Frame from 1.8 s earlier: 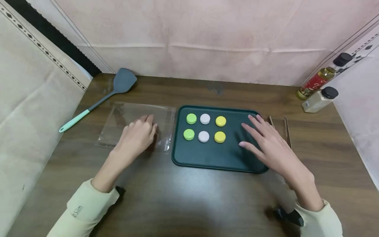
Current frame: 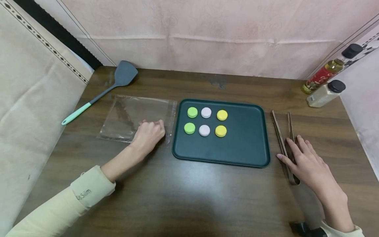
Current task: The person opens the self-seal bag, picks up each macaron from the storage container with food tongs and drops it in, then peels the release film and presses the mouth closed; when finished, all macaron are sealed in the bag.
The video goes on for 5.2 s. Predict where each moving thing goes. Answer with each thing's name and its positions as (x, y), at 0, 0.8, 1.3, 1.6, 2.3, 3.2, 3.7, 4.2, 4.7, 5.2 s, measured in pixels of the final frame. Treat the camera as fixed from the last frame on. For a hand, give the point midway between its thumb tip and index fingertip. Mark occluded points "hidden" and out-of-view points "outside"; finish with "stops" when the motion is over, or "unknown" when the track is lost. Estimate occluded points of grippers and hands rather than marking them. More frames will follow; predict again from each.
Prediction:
metal food tongs: (286, 147) (286, 147) (286, 147) (286, 147) (287, 140) stops
left hand: (152, 124) (155, 123) (156, 123) (154, 122) (155, 120) (156, 133) (153, 131) (150, 131) (149, 128) (158, 134)
right hand: (282, 147) (282, 146) (281, 145) (281, 146) (288, 148) (291, 146) (290, 144) (290, 143) (289, 142) (247, 135)

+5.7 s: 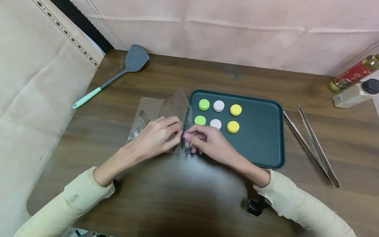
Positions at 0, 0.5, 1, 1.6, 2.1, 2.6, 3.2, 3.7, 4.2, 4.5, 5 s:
clear plastic self-seal bag: (161, 122) (166, 121) (168, 123) (171, 125) (177, 123) (142, 138) (145, 132) (142, 117) (143, 116) (144, 115) (143, 119)
left hand: (180, 133) (180, 134) (176, 128) (176, 129) (168, 132) (142, 108) (158, 98) (164, 122) (157, 121) (158, 120) (161, 120)
right hand: (182, 138) (185, 128) (186, 123) (192, 119) (189, 117) (169, 137) (170, 118) (170, 114) (166, 110) stops

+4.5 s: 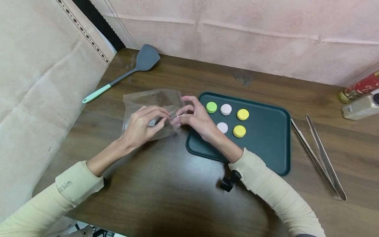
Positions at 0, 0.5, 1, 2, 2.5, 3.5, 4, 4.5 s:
clear plastic self-seal bag: (153, 114) (152, 117) (151, 120) (150, 124) (147, 110) stops
right hand: (177, 108) (176, 110) (170, 109) (171, 110) (172, 107) stops

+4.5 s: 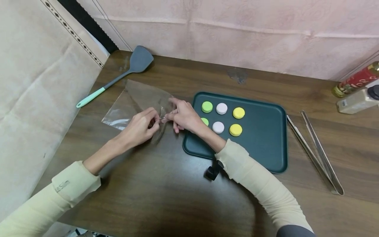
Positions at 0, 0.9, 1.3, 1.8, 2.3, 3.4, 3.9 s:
clear plastic self-seal bag: (141, 110) (140, 112) (141, 119) stops
left hand: (156, 123) (141, 117) (151, 117) (159, 124) (157, 121) (156, 117) (152, 117)
right hand: (165, 106) (166, 105) (165, 106) (162, 104) (158, 106) (160, 111) (158, 114)

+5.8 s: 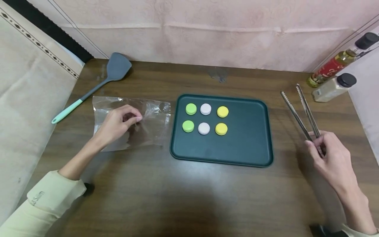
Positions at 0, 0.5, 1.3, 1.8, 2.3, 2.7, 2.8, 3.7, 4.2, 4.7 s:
clear plastic self-seal bag: (131, 122) (132, 123) (132, 124) (133, 123) (134, 123) (134, 122) (134, 122) (124, 118) (127, 120) (128, 120)
metal food tongs: (307, 124) (289, 122) (258, 125) (252, 122) (235, 123) (203, 122) (199, 123) (176, 118) (177, 118) (171, 115)
yellow macaron: (223, 111) (223, 111) (223, 111) (221, 112) (200, 114) (165, 118) (163, 120) (141, 116) (143, 115) (136, 113)
left hand: (139, 119) (139, 119) (140, 120) (141, 120) (141, 119) (141, 119) (141, 119) (138, 116) (131, 112) (132, 111)
right hand: (311, 144) (289, 135) (265, 130) (259, 127) (243, 130) (207, 126) (201, 126) (175, 120) (177, 119) (173, 117)

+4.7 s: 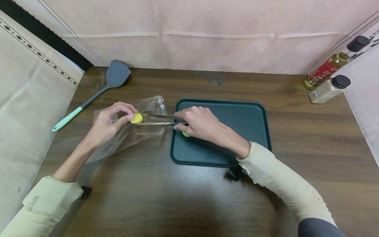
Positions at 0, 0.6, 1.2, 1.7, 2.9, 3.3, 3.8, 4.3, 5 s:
metal food tongs: (171, 120) (165, 124) (164, 122) (158, 122) (150, 122) (152, 123) (186, 128) (245, 138) (246, 139)
yellow macaron: (136, 118) (131, 124) (131, 119) hidden hidden (119, 118) (122, 120) (123, 122) (123, 118)
left hand: (132, 117) (136, 118) (133, 115) (136, 115) (135, 119) (133, 119) (131, 123) (131, 126) (132, 120)
right hand: (173, 121) (167, 124) (165, 124) (159, 125) (152, 126) (153, 125) (191, 130) (250, 143) (252, 144)

